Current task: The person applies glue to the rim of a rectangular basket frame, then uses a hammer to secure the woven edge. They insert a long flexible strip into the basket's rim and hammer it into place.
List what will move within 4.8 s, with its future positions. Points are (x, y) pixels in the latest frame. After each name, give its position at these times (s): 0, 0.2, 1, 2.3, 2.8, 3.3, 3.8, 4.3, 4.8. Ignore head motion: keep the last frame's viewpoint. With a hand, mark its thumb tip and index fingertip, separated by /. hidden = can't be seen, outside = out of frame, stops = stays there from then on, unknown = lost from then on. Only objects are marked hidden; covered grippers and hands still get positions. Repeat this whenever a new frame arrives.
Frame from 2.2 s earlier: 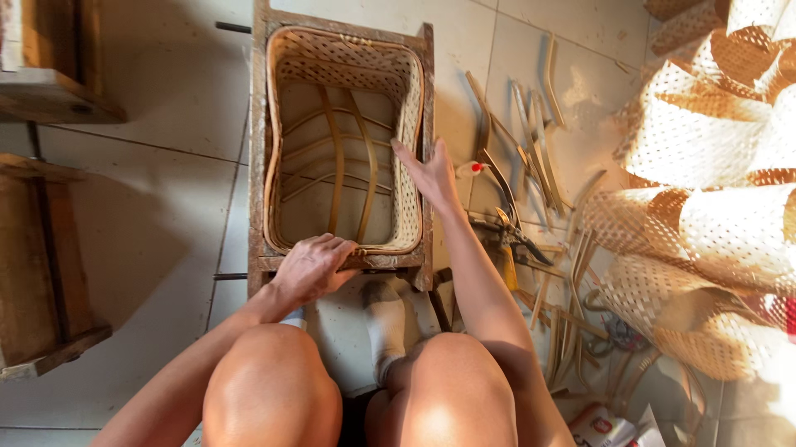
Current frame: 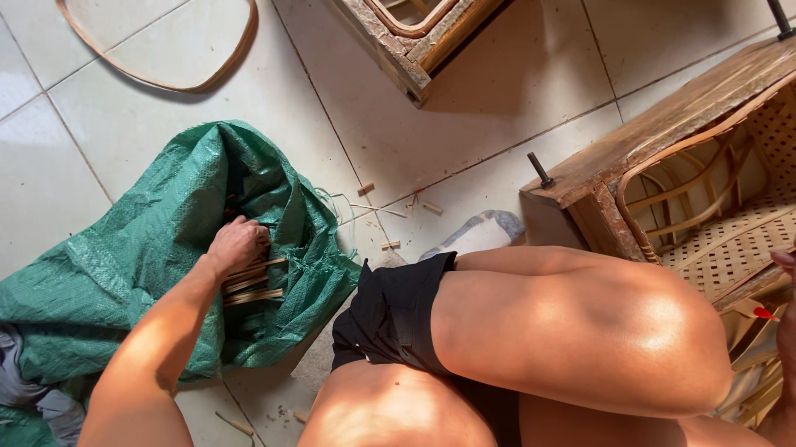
long flexible rattan strip: hidden (210, 318) (543, 221) (617, 236) outside outside outside (634, 314) (639, 296)
left hand: (258, 244)/(265, 239) (257, 248)/(258, 240) outside (418, 37)/outside outside outside (719, 211)/(730, 186) (757, 205)/outside (706, 184)/(775, 157)

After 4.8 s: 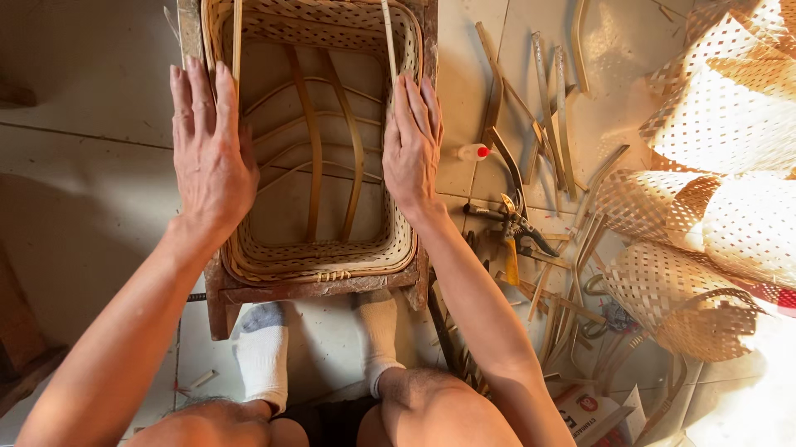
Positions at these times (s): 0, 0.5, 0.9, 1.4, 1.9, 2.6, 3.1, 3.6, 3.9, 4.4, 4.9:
long flexible rattan strip: (323, 260) (324, 269) (323, 268) (326, 279) (331, 286) (300, 288) (324, 277) (316, 280) (318, 277) (321, 282) (315, 286)
left hand: (237, 132)/(216, 71) (237, 149)/(207, 72) (236, 172)/(179, 105) (300, 272)/(244, 294) (370, 272)/(359, 256) (388, 288)/(388, 275) unknown
right hand: (392, 113)/(400, 76) (394, 128)/(401, 87) (389, 126)/(396, 85) (385, 140)/(393, 102) (387, 141)/(395, 103) (389, 147)/(394, 110) (393, 150)/(397, 108) (377, 143)/(423, 109) (372, 146)/(412, 115) (397, 143)/(412, 119) (392, 104)/(417, 113)

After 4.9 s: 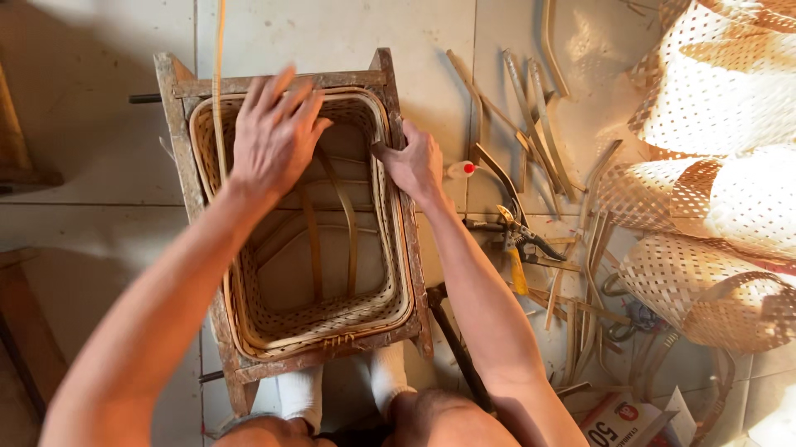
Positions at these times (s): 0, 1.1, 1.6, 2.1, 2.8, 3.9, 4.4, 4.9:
long flexible rattan strip: (327, 332) (320, 339) (345, 332) (333, 330) (318, 336) (324, 329) stops
left hand: (328, 121)/(315, 88) (291, 108)/(236, 39) (226, 132)/(181, 91) (221, 128)/(173, 87) (221, 137)/(158, 95) (197, 125)/(171, 124) stops
right hand: (382, 145)/(408, 148) (335, 221)/(354, 189) (260, 352)/(253, 346) (274, 374)/(248, 337) (226, 57)/(207, 32) (247, 94)/(247, 91) (225, 97)/(189, 74) (210, 98)/(194, 80)

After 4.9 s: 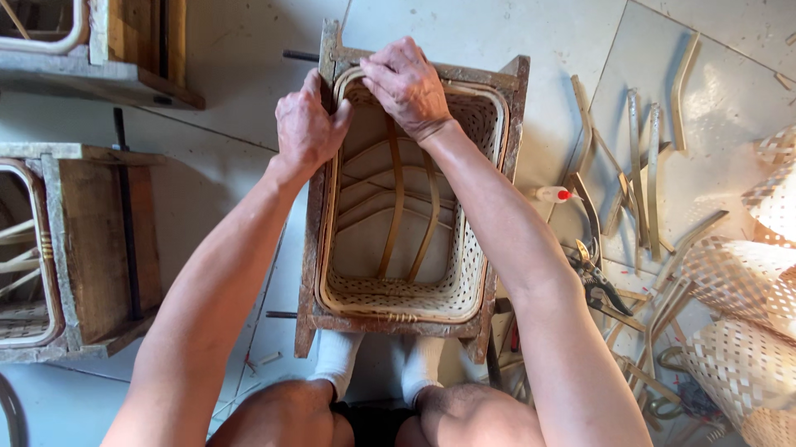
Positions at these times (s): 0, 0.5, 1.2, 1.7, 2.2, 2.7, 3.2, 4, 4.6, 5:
left hand: (345, 104)/(324, 94) (341, 96)/(320, 87) (340, 100)/(320, 90) (335, 97)/(320, 87) (329, 99)/(320, 88) (329, 97)/(316, 85) (334, 96)/(315, 86) (333, 100)/(315, 91) (332, 100)/(318, 86) (386, 84)/(393, 66)
right hand: (364, 80)/(361, 62) (315, 307)/(329, 296) (347, 328)/(346, 287) (450, 297)/(447, 267) (454, 325)/(461, 314) (458, 327)/(461, 314) (335, 343)/(334, 292) (435, 126)/(447, 93) (454, 89)/(447, 85) (454, 89)/(448, 84)

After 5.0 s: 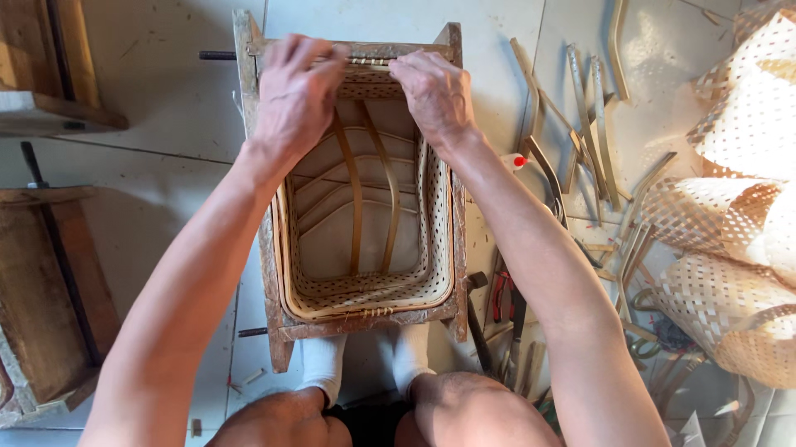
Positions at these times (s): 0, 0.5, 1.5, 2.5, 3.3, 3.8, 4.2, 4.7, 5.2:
pruning shears with yellow and black handles: hidden hidden hidden (567, 244) (596, 236) (408, 173) (384, 146) (380, 134) (379, 123)
left hand: (326, 78)/(330, 59) (353, 72)/(351, 67) (353, 76)/(352, 67) (353, 72)/(353, 64) (362, 72)/(360, 63) (359, 70)/(355, 64) (354, 71)/(359, 54) (345, 72)/(361, 59) (349, 70)/(359, 61)
right hand: (397, 72)/(390, 69) (396, 66)/(390, 64) (430, 102)/(482, 69) (562, 269)/(592, 244) (553, 262)/(546, 237) (394, 202)/(391, 182) (366, 170)/(378, 171) (362, 156)/(371, 153) (359, 146)/(369, 135)

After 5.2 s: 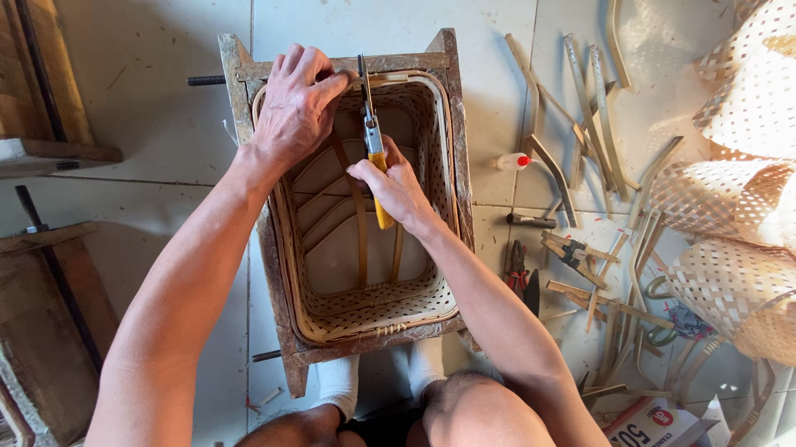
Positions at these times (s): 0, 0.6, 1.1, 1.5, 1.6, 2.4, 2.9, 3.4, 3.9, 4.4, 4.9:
pruning shears with yellow and black handles: (373, 139) (423, 157) (600, 231) (575, 214) stops
left hand: (338, 88)/(348, 78) (340, 88)/(351, 75) (347, 95)/(371, 87) (370, 99)/(367, 95) (367, 100)/(365, 93) (363, 115)/(362, 97) (364, 120)/(365, 109) (359, 125)/(361, 113) (357, 125)/(359, 114) (352, 121)/(359, 110) (357, 116)/(356, 114)
right hand: (354, 166)/(364, 153) (406, 183)/(407, 173) (574, 239)/(616, 234) (486, 161)/(474, 153) (432, 139)/(420, 140) (372, 93)/(378, 95) (376, 94)/(380, 98) (374, 100)/(376, 102) stops

